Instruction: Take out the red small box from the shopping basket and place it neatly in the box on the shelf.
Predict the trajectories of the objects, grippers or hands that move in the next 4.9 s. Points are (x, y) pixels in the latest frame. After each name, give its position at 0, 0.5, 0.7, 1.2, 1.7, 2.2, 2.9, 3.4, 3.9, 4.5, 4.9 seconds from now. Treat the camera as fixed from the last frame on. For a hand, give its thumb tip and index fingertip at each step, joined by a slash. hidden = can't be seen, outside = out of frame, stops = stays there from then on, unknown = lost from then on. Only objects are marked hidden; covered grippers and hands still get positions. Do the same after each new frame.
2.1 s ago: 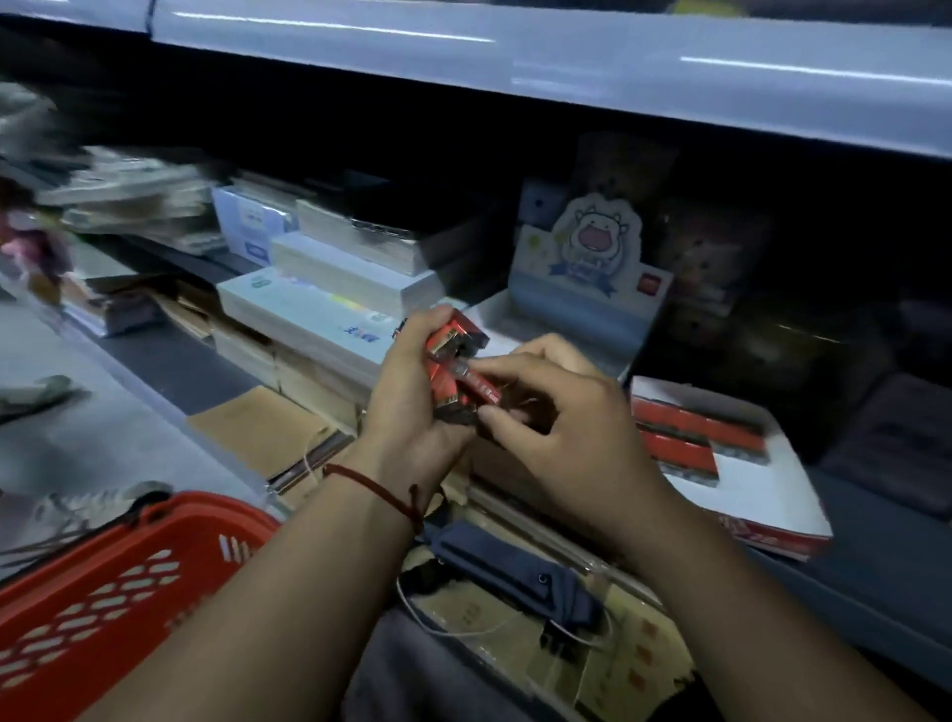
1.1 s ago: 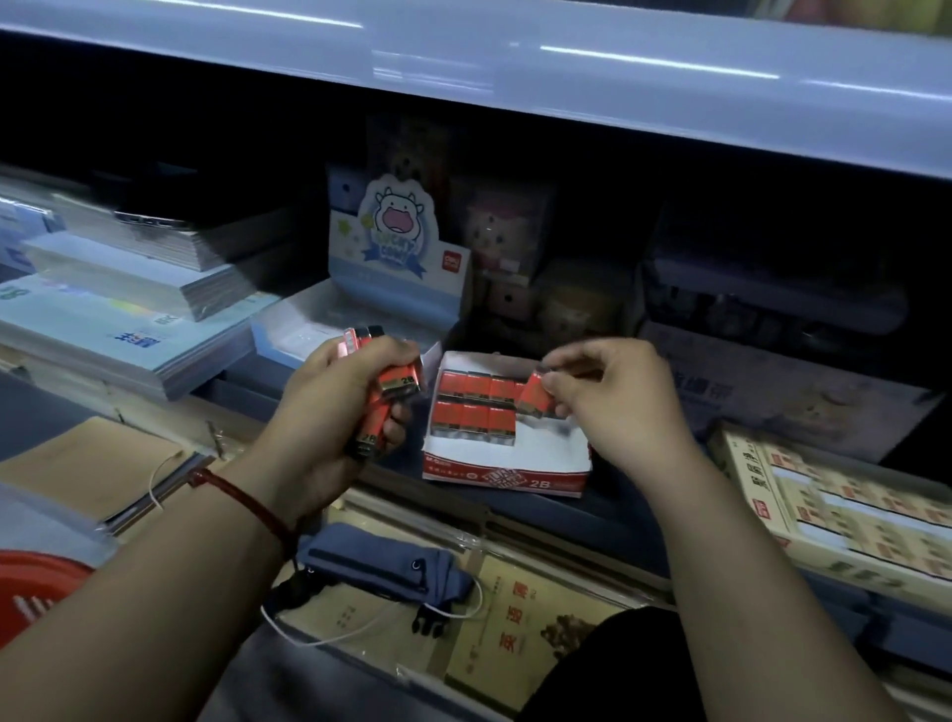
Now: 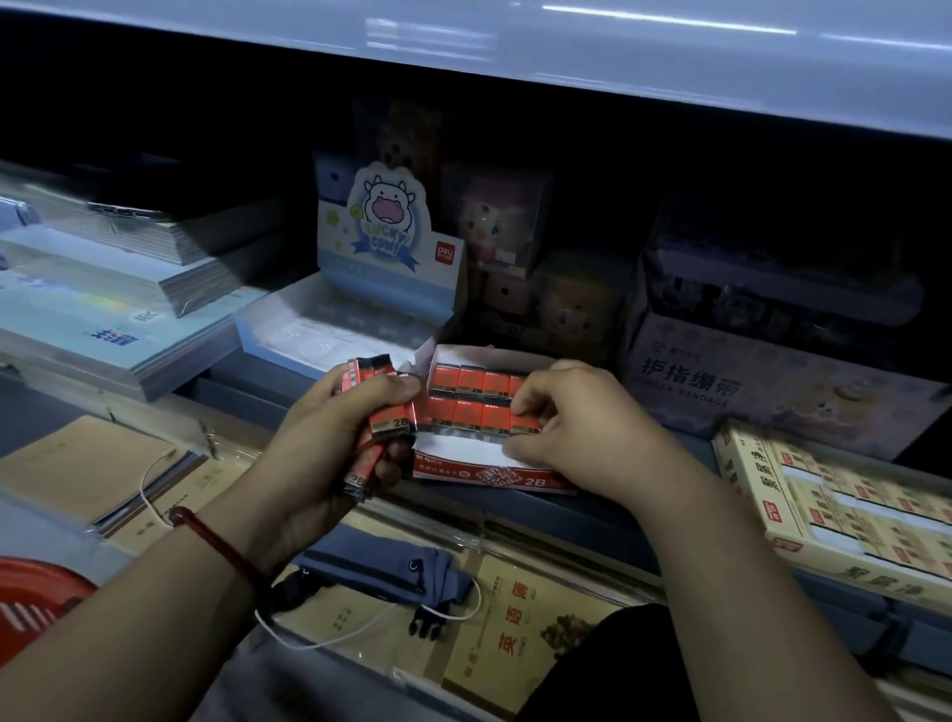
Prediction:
small red box: (524, 420) (496, 417) hidden hidden hidden hidden (523, 420) stops
small red box: hidden hidden hidden (398, 413) (390, 397) (400, 406) (546, 361) (562, 425) (554, 421) (550, 420) hidden
left hand: (420, 384)/(410, 375) (417, 389)/(407, 380) (418, 388)/(409, 378) (419, 382)/(415, 377) (402, 357)/(425, 388) (406, 377)/(407, 375) (415, 378)/(412, 373) (418, 382)/(413, 377) (417, 380)/(418, 373) (417, 380)/(418, 377) (407, 359)/(425, 387)
right hand: (508, 443)/(510, 413) (495, 431)/(498, 382) (457, 395)/(451, 353) (379, 440)/(383, 372) (396, 424)/(389, 370) (413, 415)/(410, 376) (559, 369)/(541, 351) (556, 401)/(571, 426) (550, 433)/(533, 394) (544, 419)/(532, 401) (399, 405)/(405, 378)

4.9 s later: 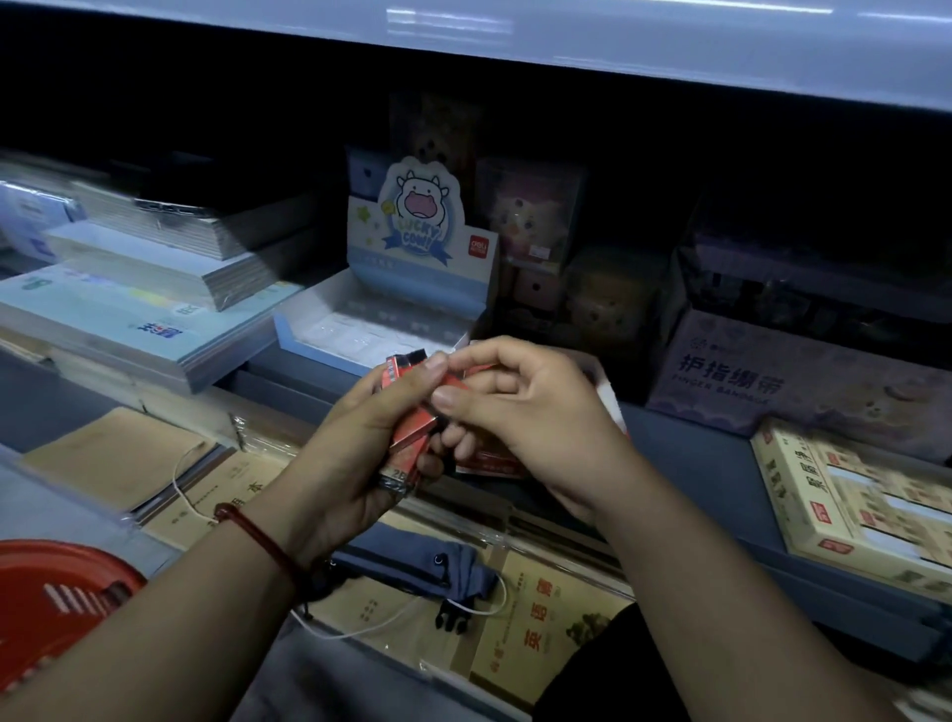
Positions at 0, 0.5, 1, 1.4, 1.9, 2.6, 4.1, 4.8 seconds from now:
bunch of small red boxes: (408, 423) (407, 415) (411, 420) (413, 421) (406, 427) (407, 422) (412, 446) (403, 436)
small red box: (443, 393) (483, 435) (475, 437) (475, 440) (477, 444) stops
small red box: hidden hidden hidden hidden (446, 395) (516, 435) (510, 451) (510, 451)
small red box: hidden hidden hidden hidden hidden hidden (457, 383) (541, 451)
left hand: (448, 353)/(462, 382) (443, 373)/(437, 370) (449, 379)/(443, 376) (451, 378)/(446, 376) (447, 373)/(469, 381) (448, 375)/(455, 371) (471, 412)/(464, 399) (426, 374)/(460, 384)
right hand: (441, 399)/(446, 372) (481, 426)/(509, 440) (469, 433)/(492, 423) (478, 437)/(481, 430) (448, 411)/(445, 372) (508, 429)/(548, 441) (474, 372)/(477, 369) (535, 433)/(548, 434)

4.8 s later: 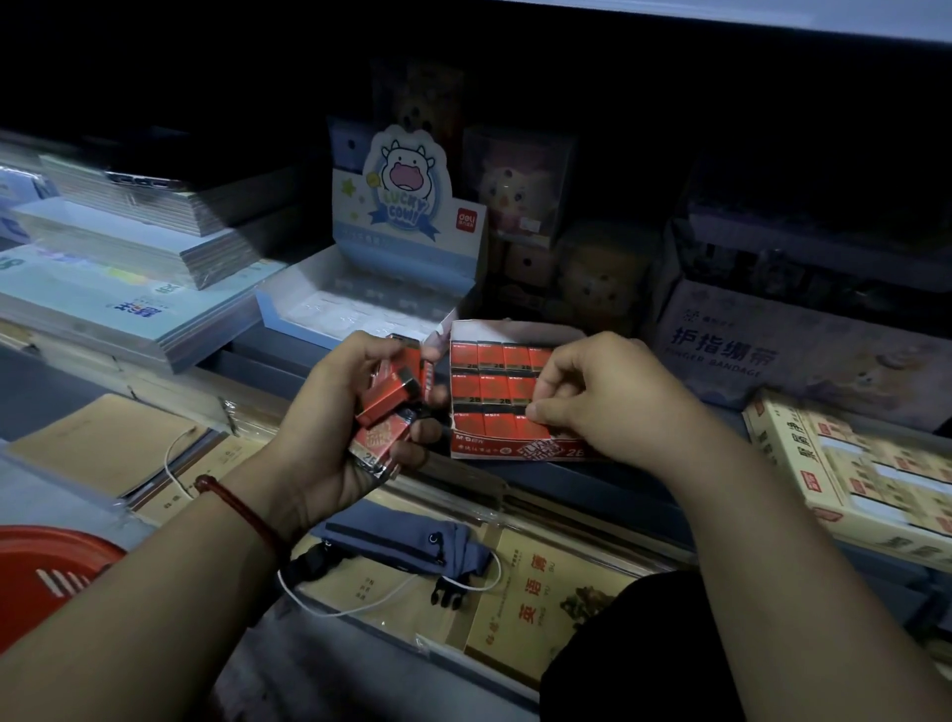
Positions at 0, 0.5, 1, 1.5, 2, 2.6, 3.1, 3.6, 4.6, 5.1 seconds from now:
bunch of small red boxes: (390, 412) (387, 415) (392, 419) (394, 424) (396, 424) (397, 435) (404, 426) stops
small red box: hidden (428, 364) (518, 330) (563, 419) (565, 428) stops
small red box: hidden hidden hidden hidden hidden (412, 392) (553, 372) (594, 413) (595, 431) (589, 437)
left hand: (412, 349)/(448, 359) (424, 351)/(466, 363) (433, 351)/(465, 361) (439, 356)/(468, 362) (437, 351)/(465, 367) (416, 330)/(475, 382) (455, 400)/(452, 371) (458, 401)/(456, 370) (445, 368)/(452, 371) (446, 373)/(448, 376)
right hand: (525, 408)/(538, 409) (445, 370)/(441, 325) (527, 326)/(528, 299) (557, 412)/(587, 420) (559, 399)/(574, 395) (432, 384)/(426, 364) (565, 362)/(568, 350) (597, 399)/(589, 392) (582, 387)/(577, 398) (580, 407)/(569, 374)

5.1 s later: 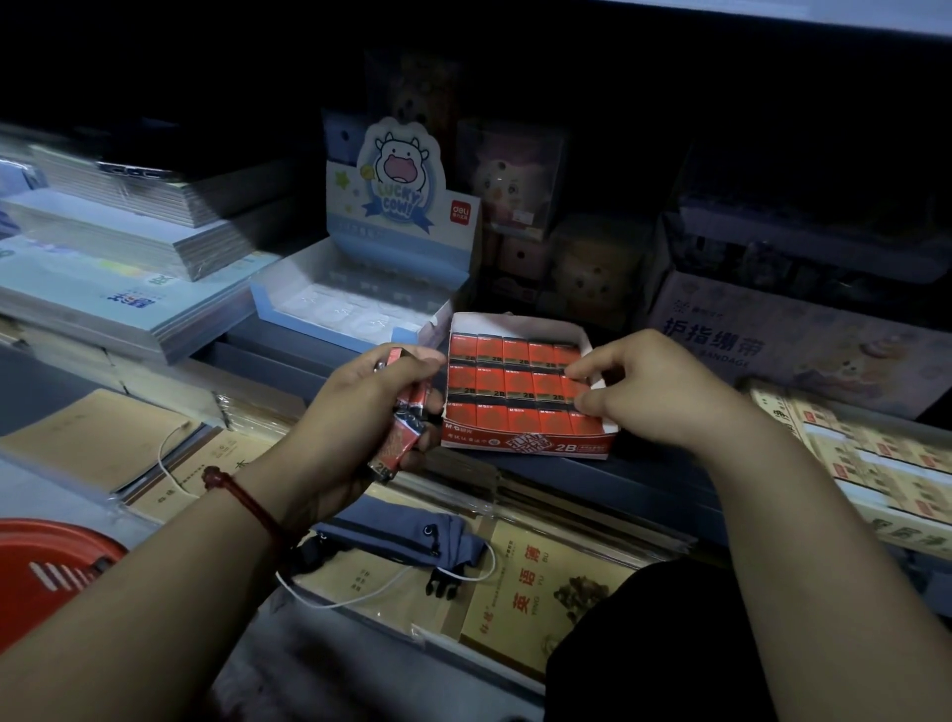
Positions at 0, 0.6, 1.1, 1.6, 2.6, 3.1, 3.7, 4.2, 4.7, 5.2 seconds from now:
bunch of small red boxes: (402, 415) (389, 417) (386, 416) (385, 420) (377, 422) (373, 418) (367, 408) (364, 421) (383, 429) (382, 424)
small red box: hidden (401, 375) (414, 369) (497, 331) (473, 336) (459, 338) stops
small red box: hidden hidden hidden hidden (396, 368) (499, 314) (489, 348) stops
small red box: hidden hidden hidden hidden hidden hidden hidden (386, 361) (433, 326) (518, 343)
left hand: (440, 362)/(442, 366) (396, 317)/(453, 373) (407, 326)/(447, 380) (405, 342)/(428, 365) (389, 362)/(437, 370) (385, 360)/(432, 355) (393, 349)/(410, 351) (391, 369)/(435, 350) (421, 356)/(453, 324) (416, 347)/(438, 343)
right hand: (572, 396)/(561, 365) (429, 369)/(413, 336) (421, 362)/(426, 351) (508, 329)/(508, 322) (431, 347)/(419, 324) (514, 310)/(511, 299) (496, 360)/(500, 347) (480, 315)/(482, 281) (452, 313)/(451, 315) (527, 325)/(535, 320)

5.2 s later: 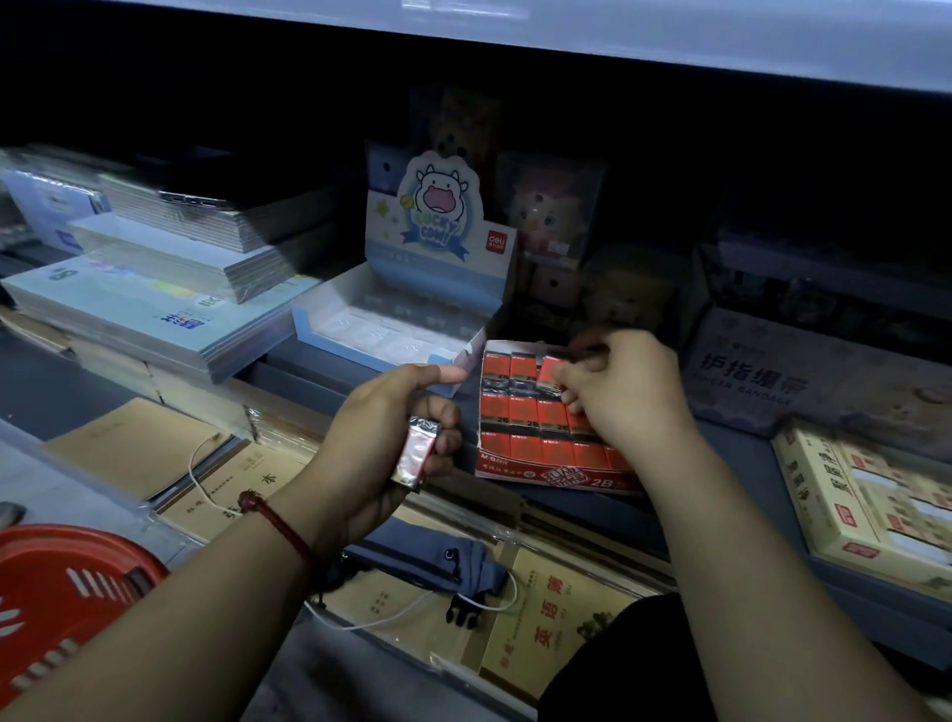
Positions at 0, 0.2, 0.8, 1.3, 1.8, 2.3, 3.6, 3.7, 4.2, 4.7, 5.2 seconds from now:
bunch of small red boxes: (416, 451) (413, 453) (423, 439) (440, 428) (439, 403) (436, 403) hidden hidden hidden hidden hidden
small red box: hidden hidden (429, 430) (475, 371) (580, 374) (573, 377) (576, 378) (576, 378) (576, 378) (576, 378) hidden
small red box: hidden hidden hidden hidden hidden hidden (559, 339) (581, 350) (607, 376) (602, 382) hidden
small red box: hidden hidden hidden hidden hidden hidden (440, 404) (442, 393) (439, 394) (454, 385) (462, 376)
left hand: (453, 377)/(473, 372) (435, 370)/(464, 379) (422, 345)/(450, 362) (415, 442)/(448, 359) (434, 427)/(449, 322) (432, 426)/(448, 324) (447, 402)/(450, 311) (445, 388)/(446, 311) (445, 367)/(451, 335) (461, 414)/(470, 334) (478, 408)/(474, 351)
right hand: (560, 356)/(568, 350) (550, 381)/(552, 359) (417, 458)/(415, 406) (479, 378)/(495, 352) (584, 353)/(593, 357) (570, 354)/(573, 331) (565, 337)/(563, 330) (597, 340)/(594, 350) (614, 352)/(631, 379) (611, 369)/(607, 381) (490, 372)/(485, 355)

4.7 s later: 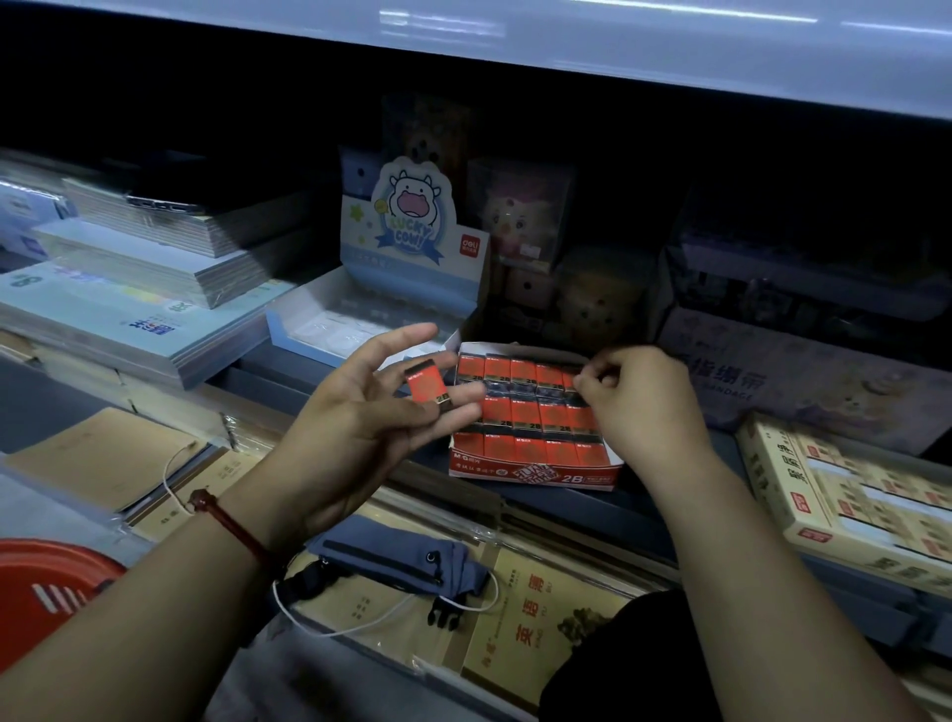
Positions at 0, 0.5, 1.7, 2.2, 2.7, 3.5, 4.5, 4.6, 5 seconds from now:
small red box: (427, 386) (434, 376) (468, 395) (471, 403) (471, 401) hidden hidden hidden hidden
left hand: (434, 414)/(443, 336) (449, 408)/(447, 352) (461, 404)/(465, 398) (449, 409)/(466, 394) (450, 409)/(463, 386) outside outside outside outside
right hand: (582, 368)/(579, 380) (461, 373)/(457, 356) (463, 413)/(466, 394) (466, 410)/(469, 394) (466, 413)/(482, 397) outside outside outside outside

